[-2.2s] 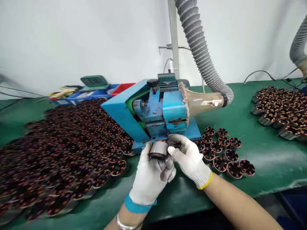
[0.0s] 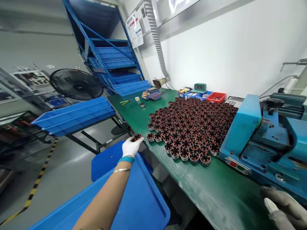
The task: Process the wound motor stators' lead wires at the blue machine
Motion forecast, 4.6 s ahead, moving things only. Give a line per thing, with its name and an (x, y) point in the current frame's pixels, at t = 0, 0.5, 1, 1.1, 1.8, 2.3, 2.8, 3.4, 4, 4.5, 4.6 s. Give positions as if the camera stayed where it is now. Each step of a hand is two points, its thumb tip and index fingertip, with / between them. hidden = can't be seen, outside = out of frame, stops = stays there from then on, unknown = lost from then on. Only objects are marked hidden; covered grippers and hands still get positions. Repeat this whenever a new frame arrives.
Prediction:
copper-wound motor stator: (136, 138) (144, 106) (144, 106) (144, 106) hidden hidden hidden hidden hidden hidden hidden
copper-wound motor stator: (151, 137) (151, 137) (152, 140) (177, 155) outside outside outside (283, 185) (285, 197) (293, 181) (299, 180)
left hand: (144, 136)/(139, 136) (149, 131)/(147, 129) (160, 144)/(153, 135) (184, 163)/(181, 146) outside outside/(306, 173) outside (283, 194)/(283, 172) (283, 203)/(294, 189) outside/(291, 172) outside/(296, 172)

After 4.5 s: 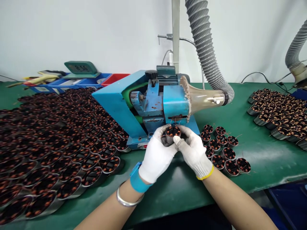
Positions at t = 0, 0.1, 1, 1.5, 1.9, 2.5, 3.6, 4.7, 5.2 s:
copper-wound motor stator: (173, 134) (175, 130) (181, 128) (180, 127) (180, 146) (175, 135) (174, 129) hidden hidden
left hand: (181, 140)/(173, 127) (184, 136)/(175, 125) (186, 133)/(177, 123) (186, 132)/(178, 122) (183, 151)/(178, 138) (179, 138)/(173, 128) (179, 132)/(178, 123) outside unknown
right hand: (174, 137)/(175, 125) (177, 132)/(177, 123) (183, 130)/(179, 119) (183, 128)/(180, 119) (184, 136)/(180, 137) (172, 135)/(171, 128) (178, 125)/(174, 126) unknown

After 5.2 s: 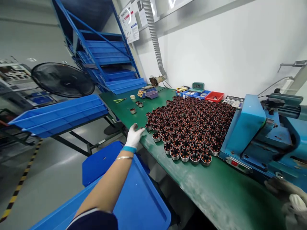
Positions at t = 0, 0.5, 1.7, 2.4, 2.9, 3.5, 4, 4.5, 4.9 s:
copper-wound motor stator: (157, 137) (163, 149) (287, 171) (290, 170) (287, 184) (270, 175) (277, 194) (281, 168) (282, 167)

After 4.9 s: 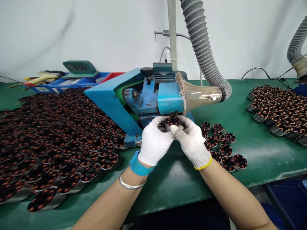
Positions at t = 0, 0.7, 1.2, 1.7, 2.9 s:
copper-wound motor stator: (173, 123) (172, 123) (172, 139) (168, 136) (175, 124)
left hand: (181, 128)/(174, 119) (181, 127)/(172, 118) (179, 144)/(170, 132) (178, 140)/(164, 126) (177, 130)/(170, 117)
right hand: (172, 127)/(173, 117) (172, 126)/(173, 114) (178, 134)/(174, 131) unknown

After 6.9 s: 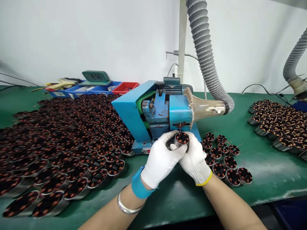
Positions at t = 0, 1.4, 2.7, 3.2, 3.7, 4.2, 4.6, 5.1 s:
copper-wound motor stator: (181, 140) (182, 146) (179, 147) (182, 135) (185, 132) (185, 133) (184, 133) (177, 144)
left hand: (185, 146)/(180, 132) (186, 153)/(179, 130) (183, 152)/(174, 138) (189, 141)/(180, 131) (187, 138)/(180, 131) (188, 138)/(182, 131) (187, 138)/(181, 129) (182, 152)/(173, 137)
right hand: (175, 145)/(180, 134) (175, 150)/(180, 135) (191, 135)/(189, 136) (179, 138)/(180, 130) (185, 135)/(182, 128) (185, 135)/(183, 128) (184, 134)/(184, 128) (176, 152)/(179, 137)

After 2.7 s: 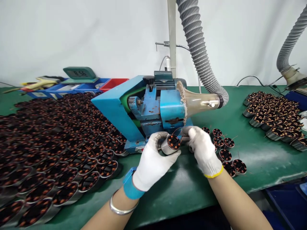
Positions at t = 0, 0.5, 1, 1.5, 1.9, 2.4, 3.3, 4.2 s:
copper-wound motor stator: (171, 144) (174, 131) (177, 128) (177, 129) (176, 130) (169, 141) (169, 129) (162, 137)
left hand: (178, 149)/(168, 135) (183, 137)/(173, 127) (181, 133)/(173, 128) (182, 134)/(175, 127) (181, 134)/(174, 125) (176, 148)/(166, 134) (174, 131)/(163, 128) (173, 141)/(160, 132)
right hand: (184, 131)/(183, 131) (172, 134)/(173, 126) (178, 131)/(175, 123) (178, 132)/(177, 124) (177, 131)/(177, 124) (169, 149)/(173, 133) (171, 130)/(169, 125) (168, 140)/(168, 129)

